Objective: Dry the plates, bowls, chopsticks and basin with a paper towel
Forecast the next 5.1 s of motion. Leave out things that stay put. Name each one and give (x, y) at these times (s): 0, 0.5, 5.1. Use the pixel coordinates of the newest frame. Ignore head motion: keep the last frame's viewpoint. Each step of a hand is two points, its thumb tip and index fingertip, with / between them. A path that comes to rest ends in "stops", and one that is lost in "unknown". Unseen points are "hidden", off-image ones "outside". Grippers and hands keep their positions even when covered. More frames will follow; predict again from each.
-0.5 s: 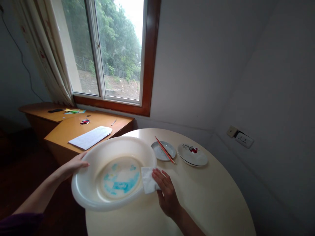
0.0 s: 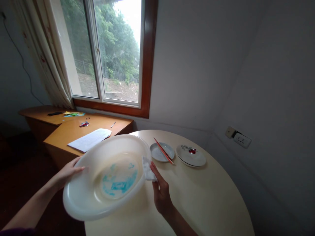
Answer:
white paper towel: (148, 170) (156, 164) (177, 159)
right hand: (153, 178)/(150, 164) (145, 180)/(147, 161) (184, 158)/(180, 152)

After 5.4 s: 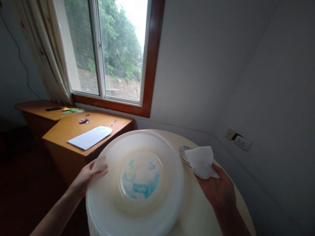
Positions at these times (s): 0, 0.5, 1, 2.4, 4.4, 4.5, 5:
white plastic basin with blue print: (138, 180) (148, 202) (151, 202) (137, 195) (127, 160) (127, 159) (129, 169)
white paper towel: (202, 162) (173, 166) (136, 148) (140, 232) (190, 194) stops
left hand: (108, 170)/(106, 158) (122, 170)/(127, 157) (125, 148)/(138, 150) (115, 162)/(118, 157) (112, 168)/(102, 174) (112, 168)/(103, 174) (119, 187)/(112, 192)
right hand: (209, 162)/(205, 156) (175, 160)/(172, 165) (138, 148)/(136, 147) outside (196, 189)/(190, 186) stops

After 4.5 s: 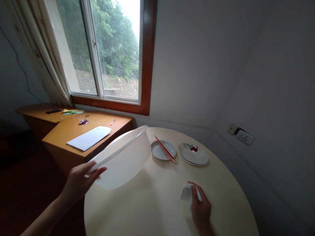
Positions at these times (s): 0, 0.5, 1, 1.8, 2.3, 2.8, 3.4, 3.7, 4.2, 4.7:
white plastic basin with blue print: (122, 159) (124, 169) (126, 172) (126, 144) stops
white paper towel: (188, 192) (189, 193) (191, 194) (191, 193) (189, 193) (188, 194) (161, 185) (158, 183) (155, 180) hidden
bunch of red and wooden chopsticks: (165, 149) (165, 149) (165, 149) (165, 149) (165, 149) (165, 149) (165, 149) (165, 149) (162, 148) (162, 156)
left hand: (104, 169)/(96, 175) (112, 188)/(106, 193) (111, 201)/(109, 204) (107, 154)/(113, 154) (123, 171)/(125, 175) (165, 175)/(162, 178) (161, 183)/(159, 180) unknown
right hand: (193, 187)/(188, 184) (194, 187)/(190, 185) (196, 187)/(192, 185) (197, 187)/(192, 185) (194, 186)/(189, 184) (191, 184)/(187, 185) (162, 173)/(159, 178) (165, 151)/(163, 151) (160, 152)/(162, 150) (159, 156)/(156, 156)

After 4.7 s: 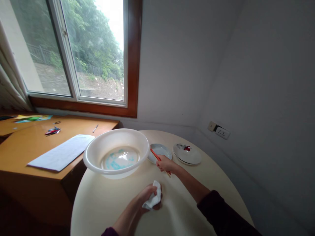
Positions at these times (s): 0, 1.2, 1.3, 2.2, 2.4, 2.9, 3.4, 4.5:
white paper towel: hidden (153, 196) (152, 196) (152, 195) (152, 195) (140, 186) (130, 184) (143, 179)
bunch of red and wooden chopsticks: (160, 162) (218, 201) (220, 200) (213, 200) (211, 200) stops
right hand: (157, 163)/(154, 163) (226, 221)/(217, 203) (226, 218)/(222, 201) unknown

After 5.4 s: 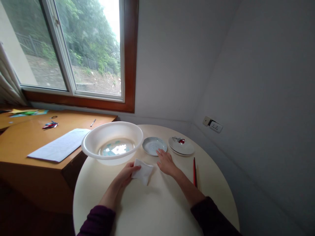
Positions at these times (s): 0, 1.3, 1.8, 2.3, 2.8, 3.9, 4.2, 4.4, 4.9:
white paper towel: (143, 172) (155, 169) (156, 163) (148, 182) (160, 184) (164, 185) (165, 190) (165, 184) (160, 183)
small blue-grey plate: (155, 146) (157, 177) (157, 177) (157, 176) (156, 176) (156, 177) (156, 176) (156, 176) (157, 172)
left hand: (143, 167)/(142, 166) (143, 163)/(145, 164) (142, 166)/(144, 170) (140, 166)/(143, 169) (140, 166)/(143, 170) (140, 165)/(143, 170) (140, 165)/(140, 169) (140, 163)/(139, 168) (143, 176)/(141, 176)
right hand: (159, 163)/(157, 152) (158, 164)/(159, 167) (157, 166)/(155, 165) (149, 184)/(146, 188) (162, 183)/(161, 186) (162, 196)/(158, 194) (162, 200)/(155, 191) (166, 195)/(159, 192) (157, 193)/(153, 188)

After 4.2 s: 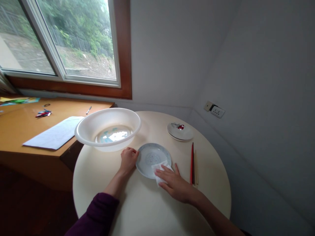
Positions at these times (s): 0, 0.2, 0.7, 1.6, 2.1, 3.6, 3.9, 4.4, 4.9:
white paper towel: (162, 173) (163, 167) (157, 167) (162, 172) (172, 163) (150, 170) (161, 151) (155, 170) (171, 169)
small blue-grey plate: (154, 161) (153, 160) (154, 157) (152, 163) (160, 168) (156, 158) (156, 162) (152, 162) (156, 153)
left hand: (138, 150)/(138, 154) (138, 149)/(137, 154) (140, 161)/(139, 160) (148, 183)/(151, 183) (152, 170)/(149, 175) (137, 153)/(143, 154) (138, 157)/(141, 155) (138, 156)/(140, 156) (149, 146)/(145, 155)
right hand: (159, 182)/(152, 174) (163, 178)/(157, 175) (154, 175)/(150, 171) (160, 180)/(159, 180) (171, 163)/(170, 164) (149, 193)/(149, 176) (153, 167)/(152, 150) (162, 184)/(153, 172) (176, 169)/(170, 168)

